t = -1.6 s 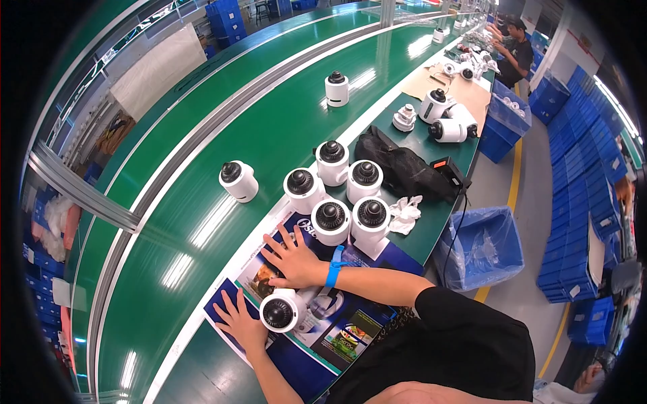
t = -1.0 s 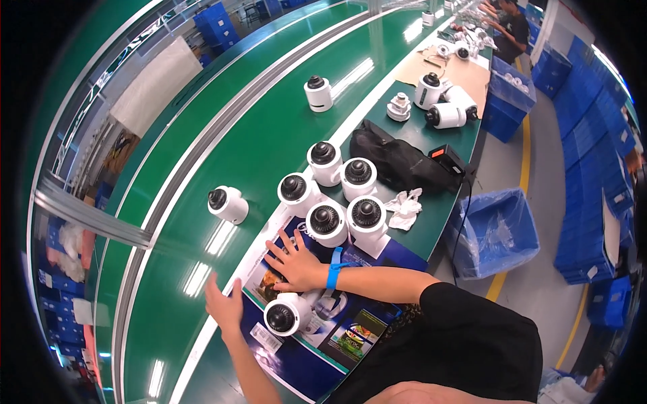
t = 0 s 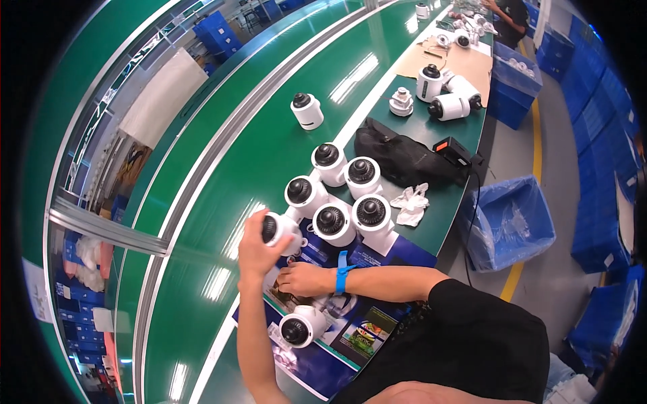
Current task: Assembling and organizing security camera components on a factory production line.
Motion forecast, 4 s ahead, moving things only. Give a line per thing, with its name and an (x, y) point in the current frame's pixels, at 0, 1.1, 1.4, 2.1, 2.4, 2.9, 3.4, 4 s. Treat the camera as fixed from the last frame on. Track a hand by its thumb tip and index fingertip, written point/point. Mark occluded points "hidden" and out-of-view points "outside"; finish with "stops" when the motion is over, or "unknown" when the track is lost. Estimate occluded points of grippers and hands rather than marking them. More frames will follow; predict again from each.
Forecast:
left hand: (288, 237)/(264, 210) (267, 280)/(259, 274) (267, 272)/(260, 266) (280, 283)/(267, 273) (280, 285)/(268, 275) unknown
right hand: (291, 295)/(286, 290) (291, 294)/(279, 284) (290, 288)/(277, 277) stops

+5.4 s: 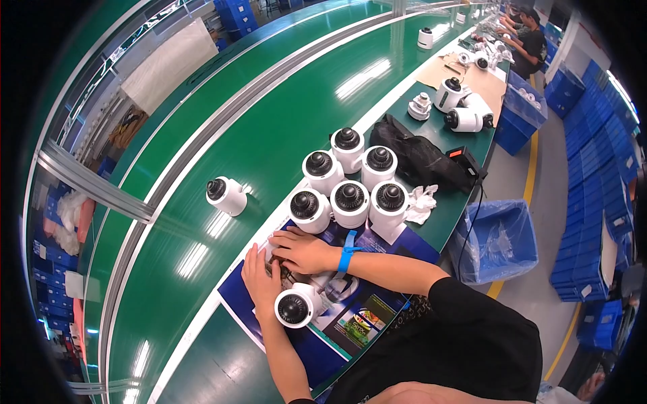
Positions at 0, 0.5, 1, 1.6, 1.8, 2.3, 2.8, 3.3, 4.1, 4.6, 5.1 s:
right hand: (285, 264)/(275, 254) (285, 265)/(275, 254) (286, 265)/(276, 254) (286, 265)/(275, 252) (285, 264)/(274, 251) (285, 266)/(276, 253) (284, 277)/(268, 251) stops

